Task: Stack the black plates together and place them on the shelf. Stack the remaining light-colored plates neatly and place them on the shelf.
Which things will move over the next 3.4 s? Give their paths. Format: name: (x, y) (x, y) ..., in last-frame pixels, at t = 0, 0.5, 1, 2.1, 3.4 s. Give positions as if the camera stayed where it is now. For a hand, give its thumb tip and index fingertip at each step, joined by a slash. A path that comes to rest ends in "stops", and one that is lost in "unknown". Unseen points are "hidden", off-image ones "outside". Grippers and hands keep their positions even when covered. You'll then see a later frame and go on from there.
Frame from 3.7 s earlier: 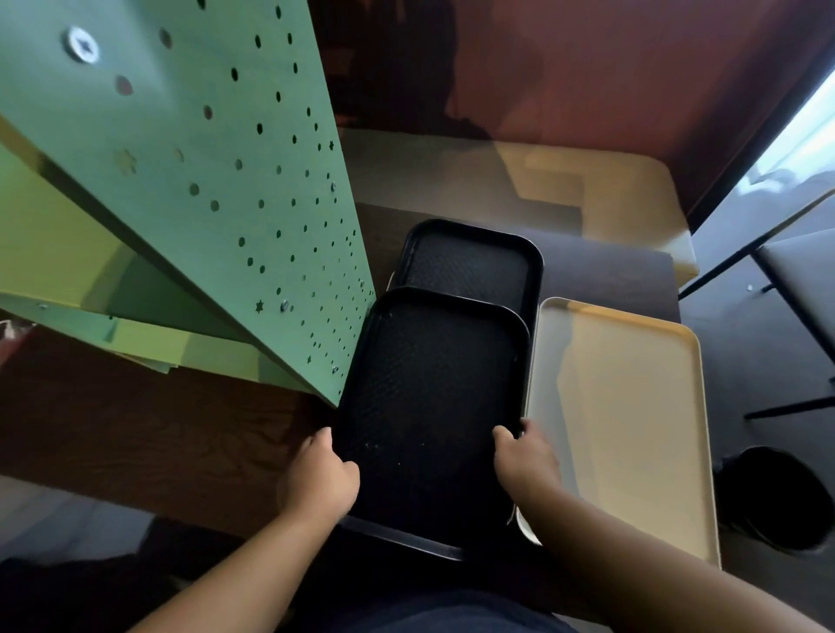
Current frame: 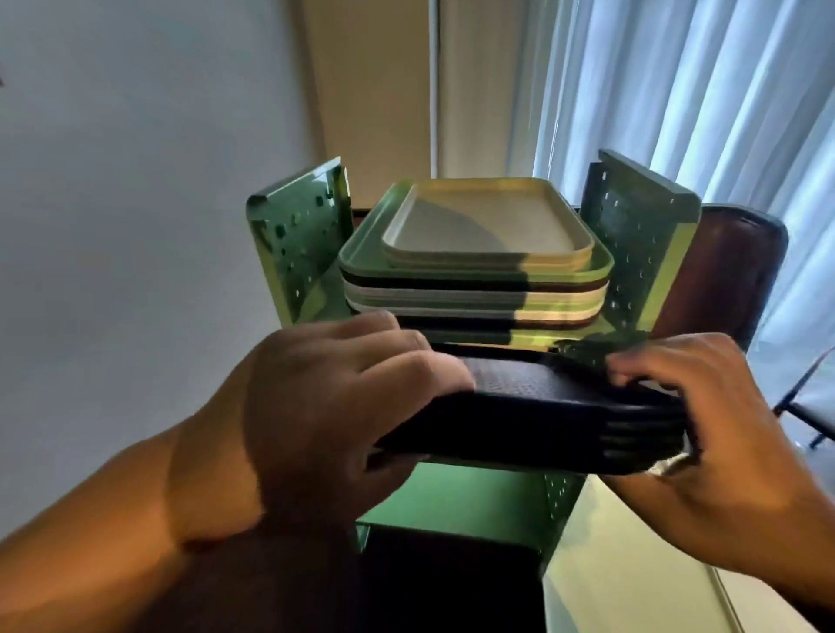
black textured tray: (528, 398) (467, 405) stops
black tray stack: (535, 450) (483, 491) hidden hidden hidden
beige tray: (767, 608) (767, 608) (767, 608) outside (624, 556)
right hand: (585, 456)/(599, 364) (557, 514)/(554, 508) (686, 500)/(678, 482) outside outside/(723, 626)

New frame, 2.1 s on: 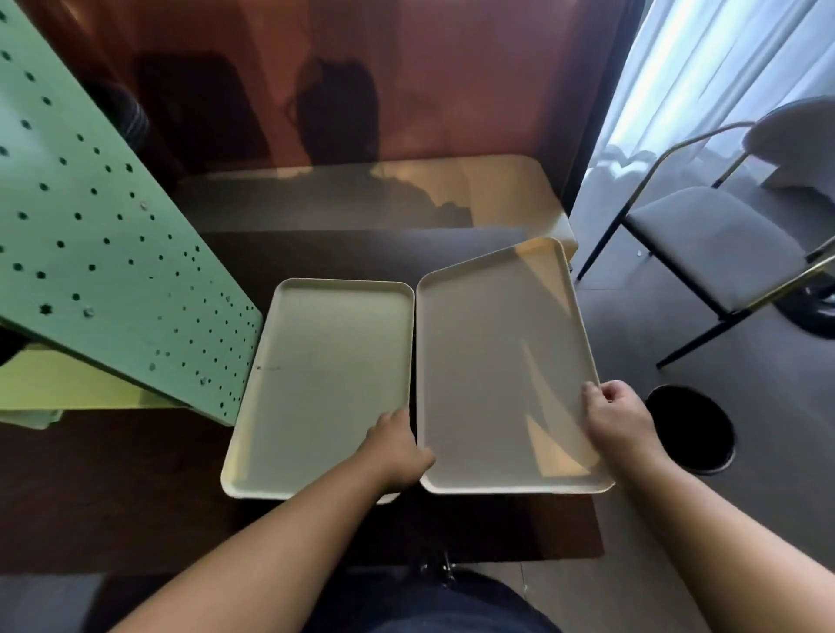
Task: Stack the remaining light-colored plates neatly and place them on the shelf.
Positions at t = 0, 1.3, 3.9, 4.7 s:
beige tray: (506, 372) (329, 387) hidden (50, 396)
left hand: (429, 451)/(413, 420) (233, 461)/(240, 453) unknown
right hand: (590, 383)/(586, 407) (399, 442)/(399, 432) unknown

